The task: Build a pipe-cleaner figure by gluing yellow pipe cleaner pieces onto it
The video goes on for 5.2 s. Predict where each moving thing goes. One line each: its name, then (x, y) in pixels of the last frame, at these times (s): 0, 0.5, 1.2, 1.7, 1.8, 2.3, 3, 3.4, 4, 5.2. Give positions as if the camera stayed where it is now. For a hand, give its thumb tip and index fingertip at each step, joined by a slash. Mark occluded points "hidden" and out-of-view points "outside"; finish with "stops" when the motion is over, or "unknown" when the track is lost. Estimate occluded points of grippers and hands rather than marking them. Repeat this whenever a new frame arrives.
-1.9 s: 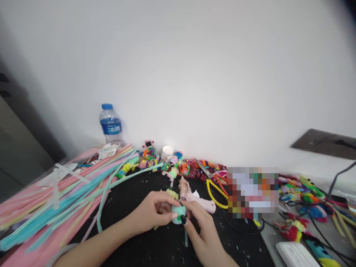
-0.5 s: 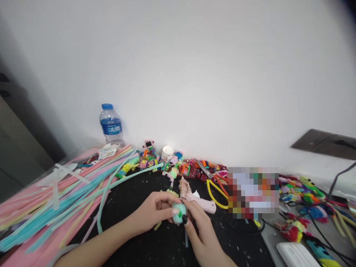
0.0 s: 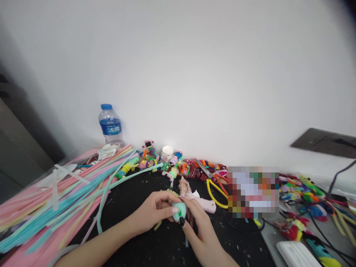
mint green pipe-cleaner ball figure: (179, 212) (180, 211) (181, 212) (181, 213) (181, 214) (180, 214) (180, 212) (180, 212) (179, 214) (161, 178)
left hand: (180, 210)/(182, 205) (180, 211)/(183, 202) (179, 217)/(183, 205) (178, 216)/(184, 204) (178, 217)/(185, 205) (178, 213)/(183, 205) (178, 220)/(183, 203) (178, 212)/(183, 202) (178, 213)/(182, 206) (163, 180)/(162, 174)
right hand: (186, 222)/(181, 200) (187, 218)/(182, 198) (187, 217)/(180, 200) (188, 220)/(182, 200) (188, 220)/(182, 201) (186, 219)/(179, 203) (185, 221)/(180, 201) (188, 221)/(185, 199) (187, 221)/(178, 204) (198, 214)/(191, 197)

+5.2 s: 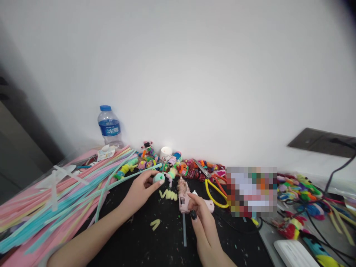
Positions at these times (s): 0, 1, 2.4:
yellow pipe cleaner piece: (169, 195) (169, 195) (168, 187)
left hand: (161, 180)/(161, 174) (158, 214)/(158, 216) (166, 185)/(162, 187)
right hand: (196, 214)/(189, 197) (196, 212)/(189, 201) (224, 193)/(220, 182)

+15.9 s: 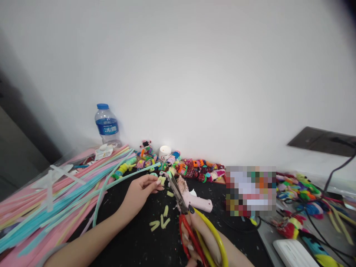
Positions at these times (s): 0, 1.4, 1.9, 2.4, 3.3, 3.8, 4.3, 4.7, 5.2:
scissors with red and yellow handles: hidden (187, 221) (193, 215) (198, 209) (222, 181) (219, 182) (216, 182) (221, 178) (214, 178)
yellow pipe cleaner piece: (162, 180) (165, 186) (165, 186) (165, 185) (170, 195) (169, 194) stops
left hand: (161, 181)/(161, 182) (164, 188)/(163, 192) (164, 188)/(163, 193) (163, 188)/(163, 189) (163, 196)/(174, 192) (166, 196)/(175, 190) (171, 198)/(179, 192) (167, 191)/(168, 194) (167, 193)/(167, 193)

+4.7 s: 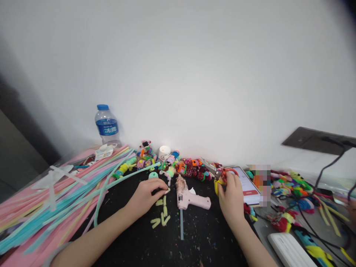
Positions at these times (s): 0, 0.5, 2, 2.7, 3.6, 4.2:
scissors with red and yellow handles: (219, 177) (213, 176) stops
yellow pipe cleaner piece: (167, 191) (167, 193) (174, 209) (175, 209) stops
left hand: (167, 190)/(168, 192) (168, 192)/(167, 191) (175, 207)/(178, 207) (172, 206)/(177, 211) (170, 201)/(174, 208) (174, 207)/(174, 215)
right hand: (221, 182)/(222, 172) (218, 182)/(215, 172) (184, 213)/(178, 214) (187, 212)/(181, 217) stops

